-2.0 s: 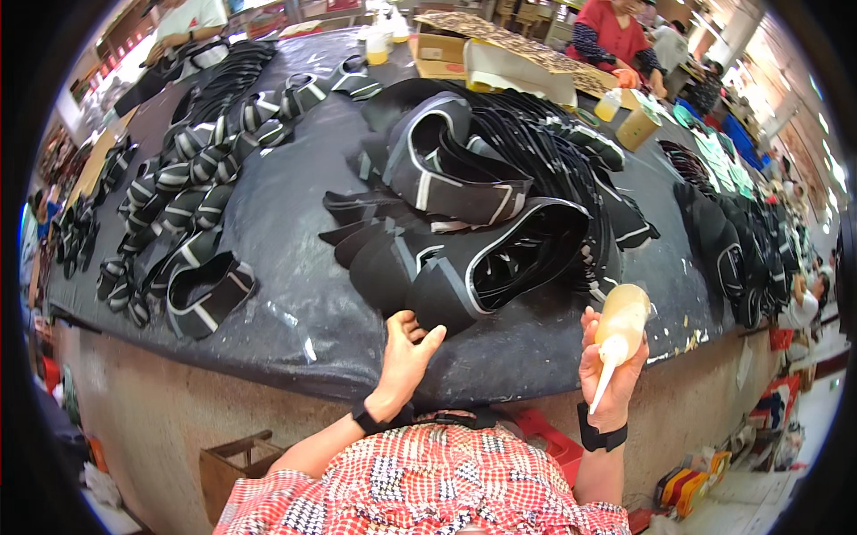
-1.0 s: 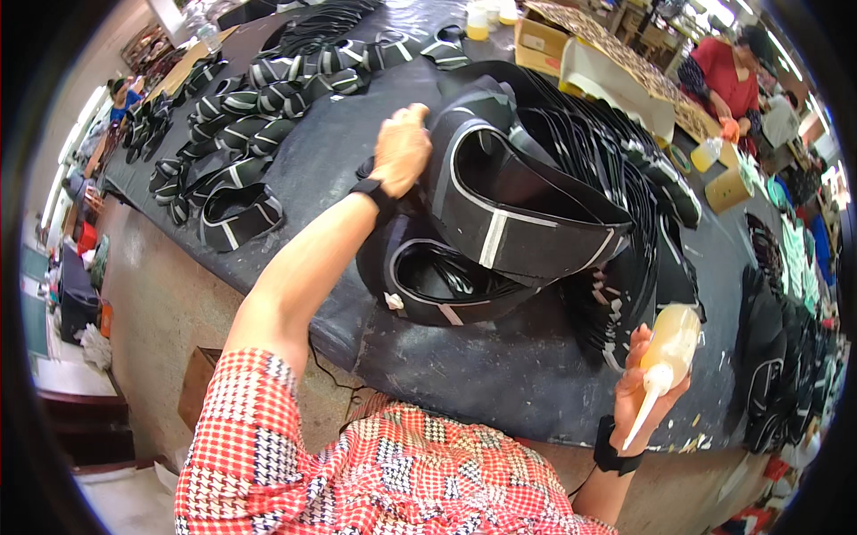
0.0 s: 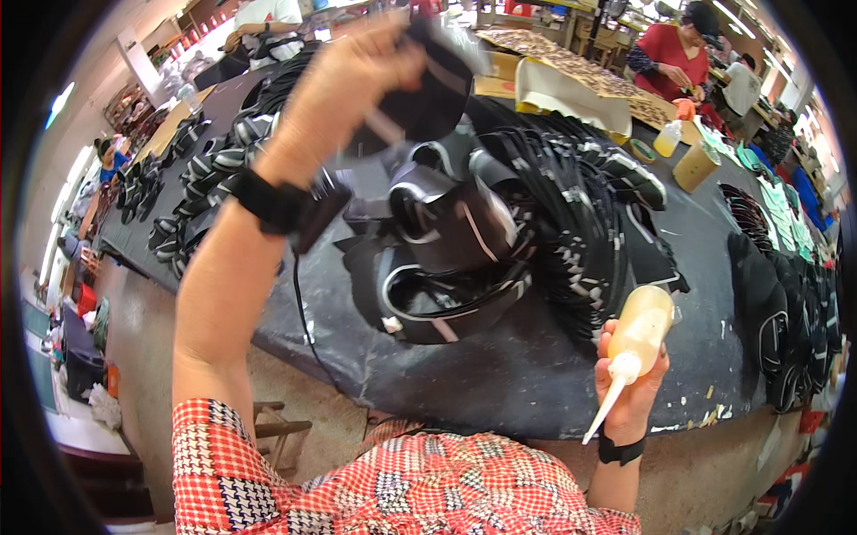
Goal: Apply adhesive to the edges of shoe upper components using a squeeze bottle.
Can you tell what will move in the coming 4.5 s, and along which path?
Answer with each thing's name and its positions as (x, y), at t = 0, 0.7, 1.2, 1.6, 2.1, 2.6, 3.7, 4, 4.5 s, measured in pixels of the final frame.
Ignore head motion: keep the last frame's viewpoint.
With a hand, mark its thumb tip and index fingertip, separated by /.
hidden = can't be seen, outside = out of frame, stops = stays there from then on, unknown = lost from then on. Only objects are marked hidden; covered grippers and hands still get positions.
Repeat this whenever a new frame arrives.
squeeze bottle of yellow glue: (639, 334) (588, 235) (566, 227) (575, 216) (578, 219) (578, 217) (577, 213) (576, 212) (589, 203)
black shoe upper with gray trim: (412, 91) (403, 308) (411, 317) (413, 313) (418, 312) (423, 311) (433, 316) (410, 311) (298, 121)
left hand: (426, 56)/(435, 44) (370, 316)/(381, 293) (374, 314)/(393, 295) (376, 311)/(395, 291) unknown
right hand: (665, 345)/(625, 318) (613, 247)/(598, 199) (557, 231)/(580, 181) (564, 215)/(586, 171) (571, 225)/(591, 175) (572, 217)/(590, 173) (581, 209)/(583, 181) (600, 226)/(570, 191) (622, 218)/(597, 184)

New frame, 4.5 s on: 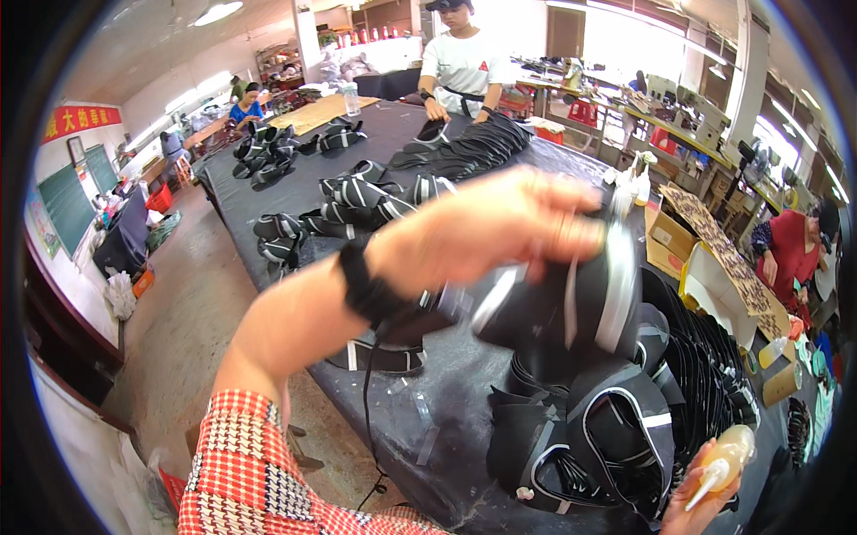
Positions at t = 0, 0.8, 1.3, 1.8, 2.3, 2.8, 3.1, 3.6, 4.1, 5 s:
squeeze bottle of yellow glue: (726, 459) (742, 513) (711, 531) outside (756, 482) (621, 499) (601, 484) (684, 467) (701, 459) (698, 450)
black shoe upper with gray trim: (620, 428) (620, 428) (620, 428) (639, 442) outside (544, 513) (521, 496) (497, 491) (518, 480) (521, 478)
left hand: (595, 240)/(601, 230) (556, 179)/(560, 174) (578, 531)/(613, 500) (641, 501)/(651, 487) outside (575, 515)/(591, 483) outside (499, 498)/(516, 487) (523, 493)/(533, 483) (529, 487)/(539, 477)
right hand: (740, 481)/(736, 442) (740, 533)/(743, 500) outside/(721, 514) outside/(710, 529) (769, 495)/(762, 455) (659, 495)/(602, 490) (639, 479)/(581, 478) (717, 478)/(678, 438) (708, 470)/(711, 426) (704, 458)/(704, 419)

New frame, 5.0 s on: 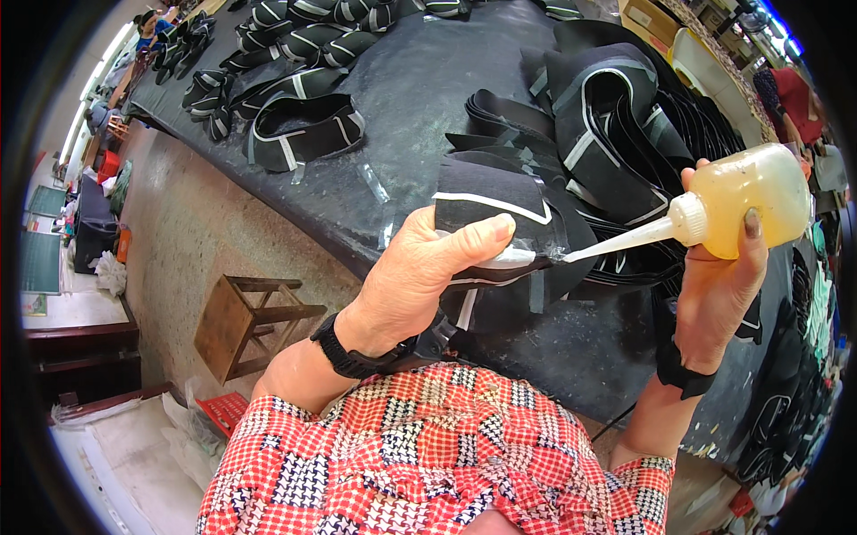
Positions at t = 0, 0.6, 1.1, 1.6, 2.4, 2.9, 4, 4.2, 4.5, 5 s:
squeeze bottle of yellow glue: (738, 203) (735, 206) (732, 208) (733, 213) (730, 210) (726, 214) (649, 194) (672, 186) (676, 201) (752, 304)
black shoe upper with gray trim: (498, 227) (503, 222) (505, 222) (508, 221) (513, 216) (522, 215) (381, 276) (202, 174) outside outside
left hand: (504, 219)/(520, 212) (506, 216)/(521, 210) (512, 224)/(525, 209) (517, 224)/(529, 213) (521, 222)/(533, 208) (532, 222)/(543, 208) (248, 260)/(331, 196) (73, 200)/(103, 125) unknown
right hand: (754, 208)/(733, 166) (750, 212)/(730, 170) (749, 213)/(728, 174) (745, 222)/(726, 182) (740, 216)/(724, 181) (742, 220)/(724, 184) (687, 198)/(634, 175) (701, 196)/(661, 165) (707, 213)/(665, 185) (770, 330)/(754, 286)

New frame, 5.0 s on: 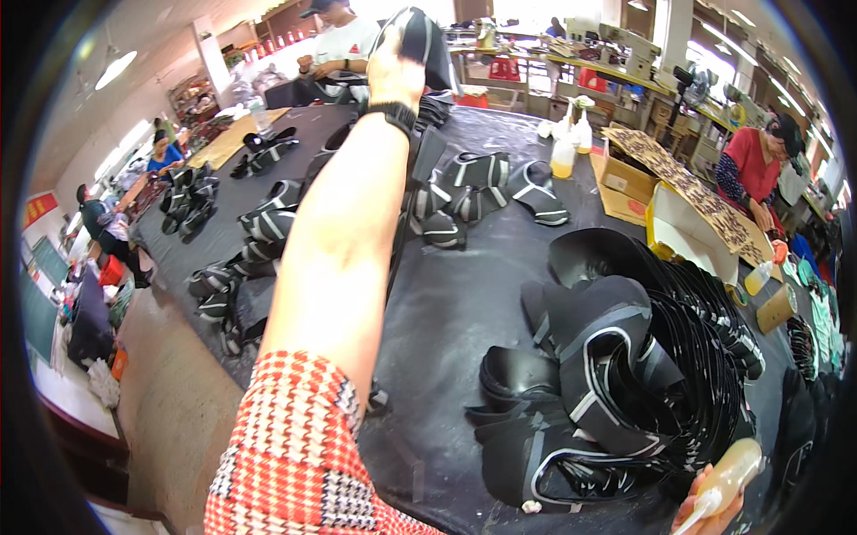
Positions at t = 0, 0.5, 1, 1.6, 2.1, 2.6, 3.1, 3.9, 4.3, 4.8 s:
squeeze bottle of yellow glue: (728, 479) (719, 478) (712, 496) (715, 501) (715, 491) (718, 492) (712, 496) (635, 491) (610, 508) (707, 494)
black shoe upper with gray trim: (418, 51) (403, 120) hidden hidden hidden hidden hidden hidden hidden hidden
black shoe upper with gray trim: hidden hidden (566, 471) (566, 471) (566, 471) (602, 462) (580, 482) (531, 511) (513, 510) (528, 480)
left hand: (393, 32)/(406, 32) (411, 165)/(408, 142) outside/(569, 499) (609, 516)/(629, 499) (634, 493)/(653, 479) (642, 484)/(642, 479) (639, 490)/(653, 465) (506, 524)/(513, 514) outside/(557, 509) (574, 524)/(581, 482)
right hand: (744, 488)/(730, 466) (733, 488)/(716, 465) (726, 503)/(715, 480) (731, 503)/(712, 489) (734, 491)/(712, 478) (735, 489)/(715, 480) (731, 496)/(711, 483) (672, 487)/(608, 476) (641, 510)/(584, 495) (724, 504)/(694, 475)

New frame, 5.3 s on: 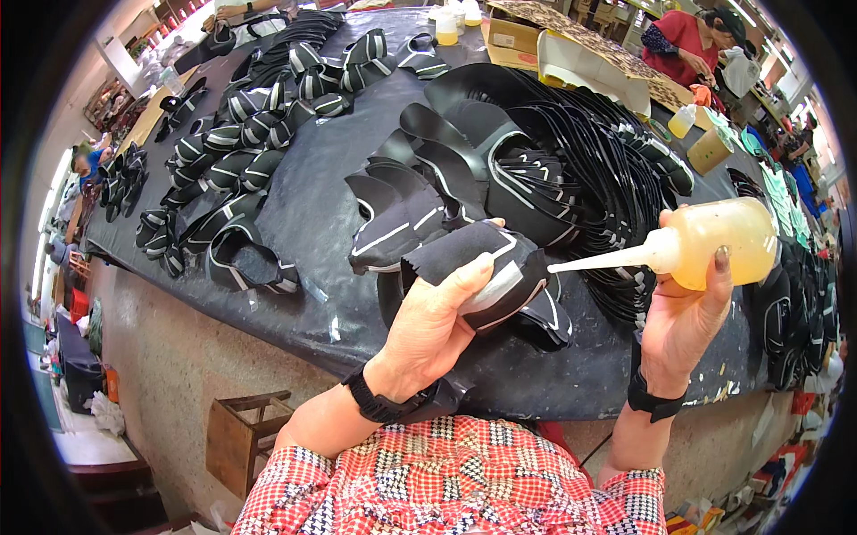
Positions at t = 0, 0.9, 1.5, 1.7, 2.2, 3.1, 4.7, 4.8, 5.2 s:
squeeze bottle of yellow glue: (711, 243) (702, 235) (692, 226) (686, 223) (688, 215) (646, 227) (674, 269) (675, 268) (616, 269)
black shoe upper with gray trim: (479, 274) (477, 278) (477, 282) (479, 283) (480, 287) (475, 288) (410, 74) stops
black shoe upper with gray trim: (388, 223) (388, 223) (388, 223) (388, 223) (388, 223) (388, 223) (388, 223) (388, 223) (364, 240)
left hand: (490, 258)/(500, 229) (472, 257)/(488, 234) (467, 257)/(491, 239) (468, 254)/(496, 238) (469, 257)/(495, 242) (463, 255)/(488, 248) (359, 252)/(362, 237) (355, 282)/(352, 262) (376, 271)/(357, 256)
right hand: (726, 255)/(707, 212) (710, 239)/(697, 200) (701, 229)/(691, 194) (694, 226)/(685, 191) (693, 218)/(681, 185) (670, 234)/(635, 206) (692, 270)/(663, 246) (692, 271)/(662, 247) (648, 271)/(607, 251)

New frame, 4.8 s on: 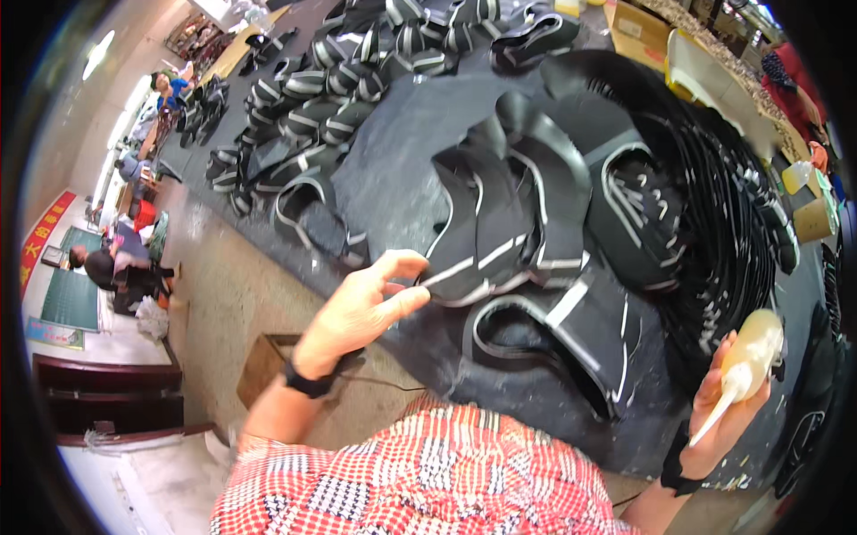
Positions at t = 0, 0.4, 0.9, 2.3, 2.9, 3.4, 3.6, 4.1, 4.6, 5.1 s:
squeeze bottle of yellow glue: (751, 356) (701, 341) (702, 369) (558, 300) (622, 319) (594, 322) (592, 329) (766, 372) (755, 362) (758, 350)
black shoe upper with gray trim: (458, 241) (442, 240) (498, 318) (348, 327) (472, 337) (467, 326) (468, 318) (486, 330) (478, 328) (492, 322)
left hand: (424, 278)/(425, 251) (451, 266)/(433, 243) (531, 279)/(546, 254) (393, 268)/(410, 248) (562, 320)/(570, 291) (472, 373)/(505, 317) (480, 331)/(505, 263) (508, 321)/(538, 295) (511, 327)/(530, 267) (512, 314)/(543, 295)
right hand: (764, 368)/(748, 327) (729, 360)/(699, 317) (732, 387)/(697, 348) (582, 306)/(529, 284) (665, 347)/(592, 280) (650, 331)/(562, 306) (638, 340)/(561, 309) (769, 389)/(777, 321) (763, 378)/(769, 313) (765, 363)/(769, 302)

